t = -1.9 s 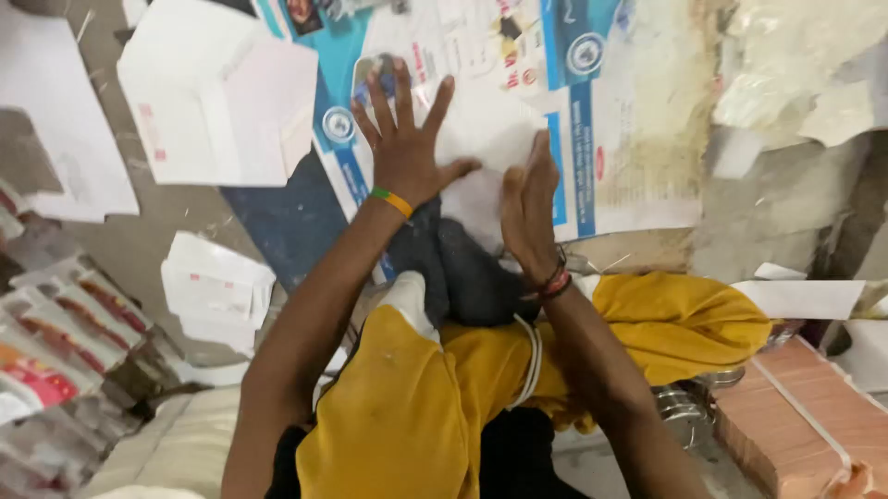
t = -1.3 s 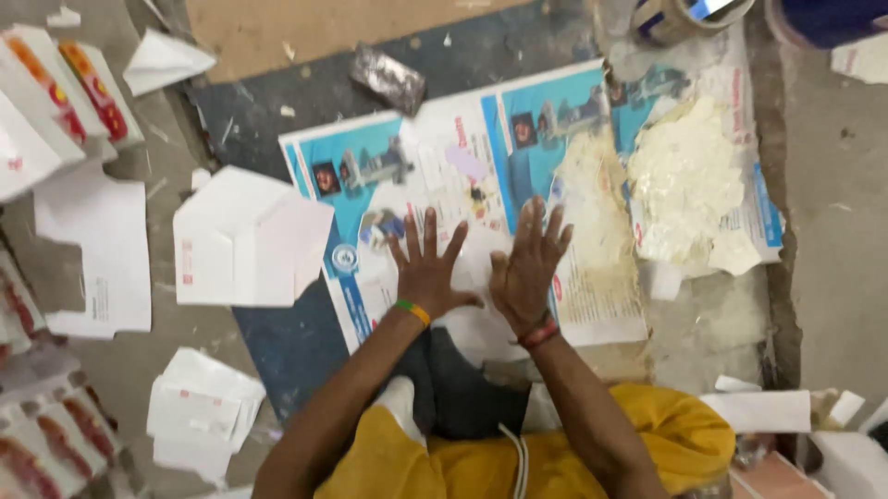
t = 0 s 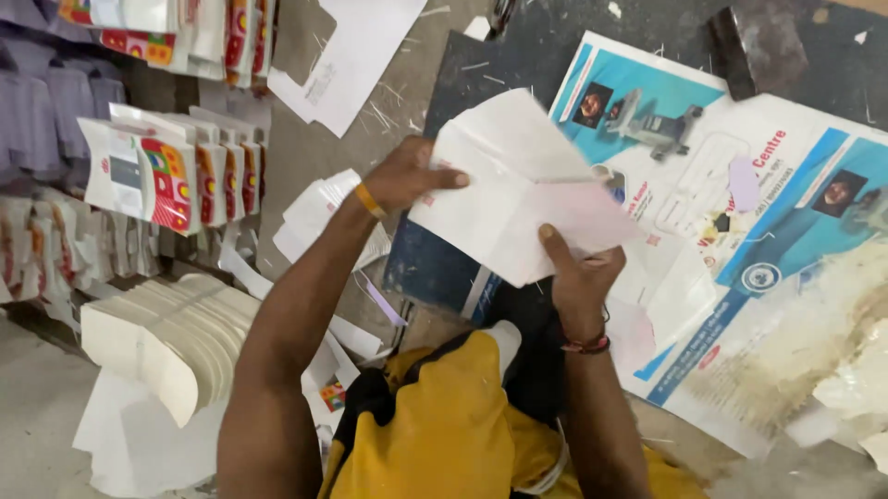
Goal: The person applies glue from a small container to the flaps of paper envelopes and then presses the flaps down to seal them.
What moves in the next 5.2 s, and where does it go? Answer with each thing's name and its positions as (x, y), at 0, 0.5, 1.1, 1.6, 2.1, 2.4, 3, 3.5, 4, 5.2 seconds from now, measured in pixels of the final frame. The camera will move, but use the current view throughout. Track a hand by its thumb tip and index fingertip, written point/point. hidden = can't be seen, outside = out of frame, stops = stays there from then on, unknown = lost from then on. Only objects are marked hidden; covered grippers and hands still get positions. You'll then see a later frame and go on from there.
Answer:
stack of white envelopes with colourful band: (513, 187) (678, 274) (723, 233) (721, 231) (715, 241) (713, 239) (691, 245) (707, 230) (715, 231) (714, 231)
left hand: (461, 183)/(469, 168) (607, 197)/(642, 190) (581, 236)/(597, 236) (584, 243)/(614, 229) (585, 244)/(616, 223) (591, 245)/(616, 222) (572, 254)/(600, 232) (571, 235)/(599, 218) (574, 253)/(595, 230) (574, 249)/(592, 223)
right hand: (544, 232)/(564, 213) (602, 282)/(610, 280) (662, 307)/(670, 306) (662, 272)/(699, 245) (684, 267)/(714, 261) (666, 278)/(689, 257) (674, 275)/(692, 264) (658, 272)/(684, 241) (667, 267)/(703, 238) (677, 256)/(689, 249)

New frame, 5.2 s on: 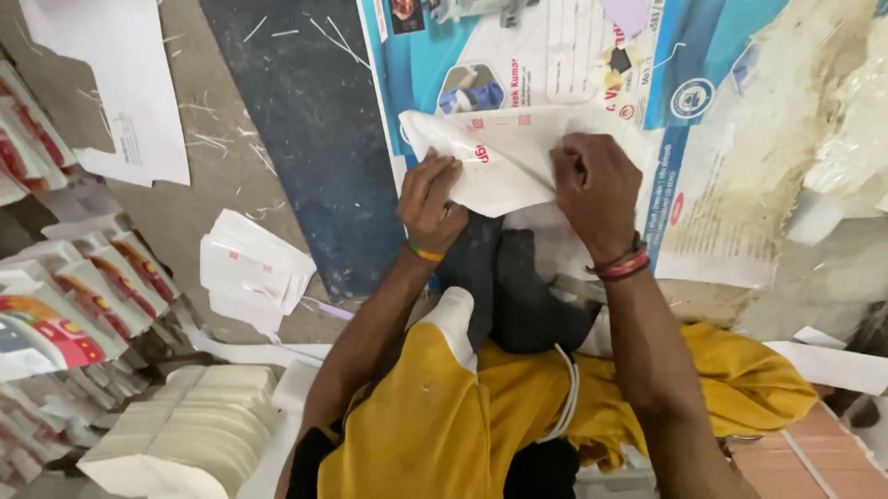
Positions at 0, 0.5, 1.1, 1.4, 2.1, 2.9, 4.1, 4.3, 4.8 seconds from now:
stack of white envelopes with colourful band: (511, 155) (506, 145) (502, 146) (507, 135) (507, 135) (510, 137) (496, 152) (496, 138) (503, 147)
left hand: (455, 194)/(457, 159) (457, 186)/(457, 153) (457, 176)/(450, 152) (456, 186)/(450, 159) (464, 187)/(485, 138) (459, 164)/(451, 147) (440, 186)/(447, 152) stops
right hand: (562, 152)/(568, 141) (544, 156)/(560, 101) (551, 143)/(551, 125) (535, 168)/(549, 107) (549, 139)/(537, 127) (534, 148)/(545, 128) (534, 144)/(553, 122) (515, 150)/(546, 109) (537, 147)/(549, 132)

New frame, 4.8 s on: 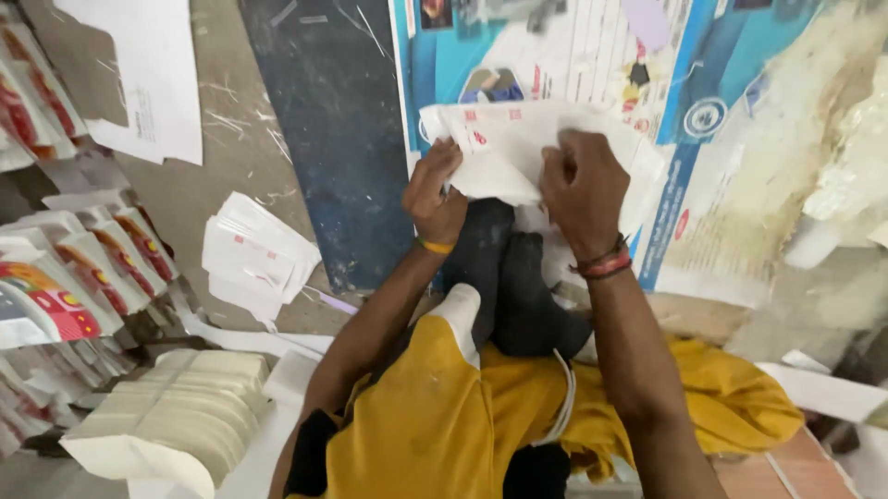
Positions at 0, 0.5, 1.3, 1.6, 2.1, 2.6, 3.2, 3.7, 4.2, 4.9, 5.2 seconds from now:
stack of white envelopes with colourful band: (516, 148) (522, 141) (520, 125) (517, 130) (511, 147) (547, 140) (530, 144) (562, 143) (568, 154) (542, 154) (548, 183)
left hand: (451, 180)/(458, 149) (452, 171)/(456, 141) (466, 143)/(453, 125) (463, 170)/(453, 152) (509, 229)/(439, 156) (515, 130)/(516, 82) (538, 182)/(499, 67) (524, 186)/(523, 61) (519, 196)/(525, 77) (488, 183)/(463, 117) (501, 238)/(483, 126)
right hand: (550, 151)/(563, 137) (552, 139)/(560, 125) (514, 156)/(538, 117) (517, 165)/(539, 107) (502, 173)/(534, 114) (565, 303)/(561, 278) (546, 87)/(539, 86) (529, 254)/(556, 209) (590, 180)/(608, 178) (553, 199)/(587, 162) (597, 245)/(633, 150)

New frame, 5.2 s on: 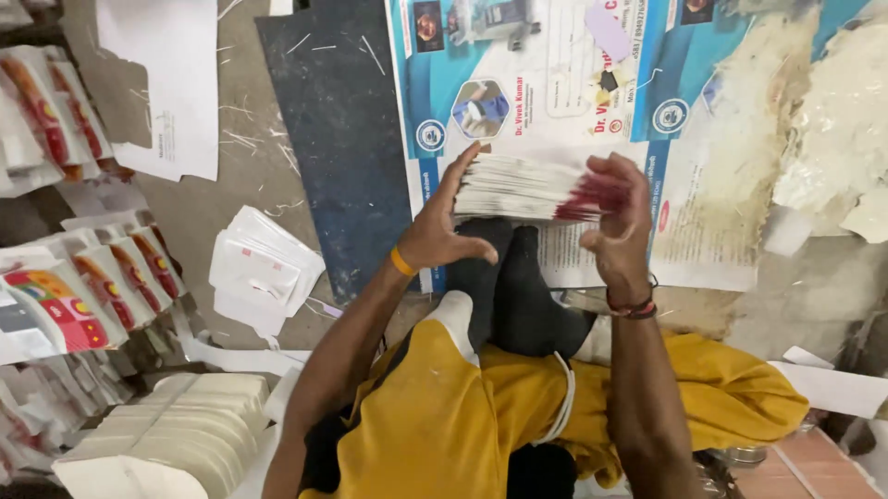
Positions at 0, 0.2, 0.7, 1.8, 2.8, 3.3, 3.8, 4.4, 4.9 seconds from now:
stack of white envelopes with colourful band: (538, 189) (542, 176) (538, 196) (528, 148) (523, 216) (542, 220) (549, 213) (541, 183) (504, 129)
left hand: (500, 242)/(478, 143) (473, 227)/(483, 145) (503, 212)/(484, 143) (529, 123)/(516, 88) (508, 225)/(486, 163) (506, 185)/(514, 165) (499, 185)/(506, 164) (496, 178)/(503, 154) (476, 175)/(468, 153)
right hand: (586, 238)/(613, 156) (597, 246)/(604, 164) (631, 200)/(599, 166) (543, 167)/(578, 163) (593, 214)/(583, 192) (522, 230)/(514, 186) (520, 265)/(515, 231) (506, 244)/(506, 201) (585, 200)/(611, 176)

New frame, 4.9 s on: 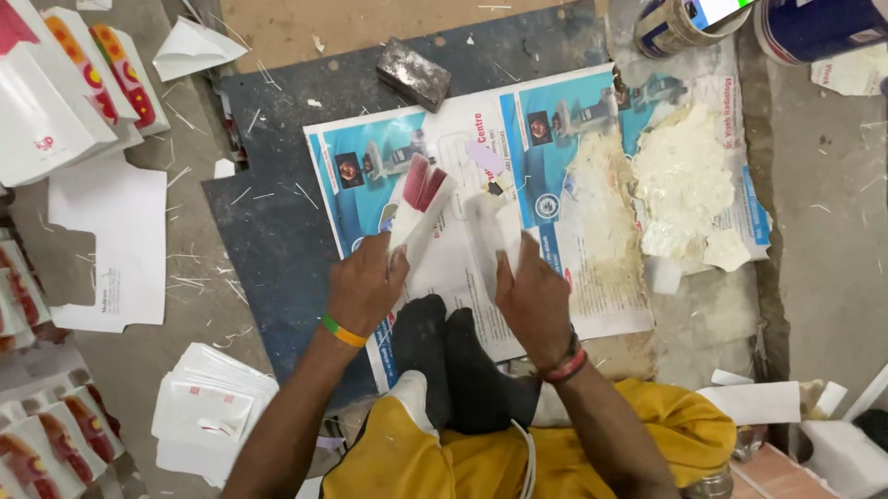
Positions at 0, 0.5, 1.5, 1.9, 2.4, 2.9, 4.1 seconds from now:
stack of white envelopes with colourful band: (423, 215) (438, 245) (424, 234) (72, 194) (27, 170) (6, 191) hidden
left hand: (406, 255)/(396, 239) (427, 257)/(400, 202) (364, 292)/(320, 229) outside outside outside (419, 284)/(427, 243)
right hand: (495, 259)/(510, 238) (466, 255)/(481, 214) (448, 245)/(451, 233) (126, 196)/(105, 136) (25, 133)/(3, 97) (213, 190)/(214, 172) (827, 206)/(833, 203)

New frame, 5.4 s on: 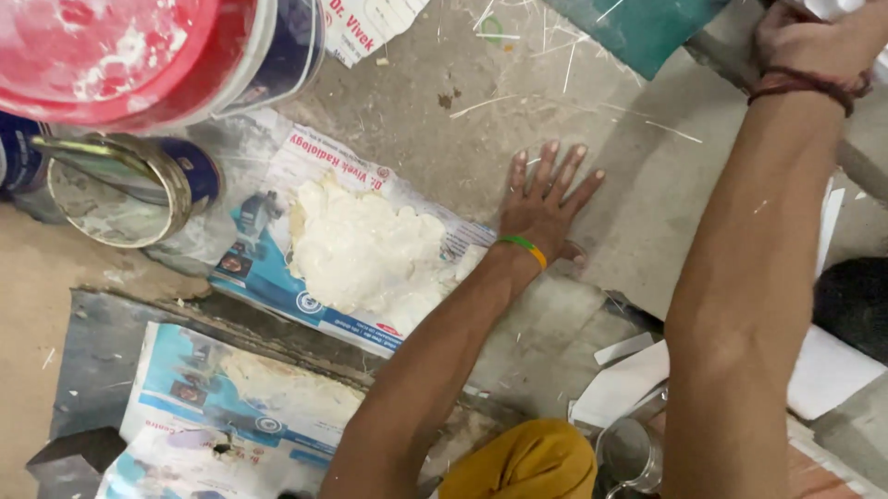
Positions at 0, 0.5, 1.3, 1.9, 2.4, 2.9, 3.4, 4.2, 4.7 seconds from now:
thick pile of white envelope blanks: hidden (700, 252) (667, 273) (667, 278) (675, 299) (671, 303) outside hidden hidden
thin batch of white envelope blanks: hidden hidden hidden hidden hidden (591, 322) outside outside outside
left hand: (580, 262)/(598, 170) (595, 234)/(618, 146) (635, 314)/(601, 278) (626, 314)/(597, 277) (640, 299)/(604, 276) (561, 328)/(534, 304) outside outside outside

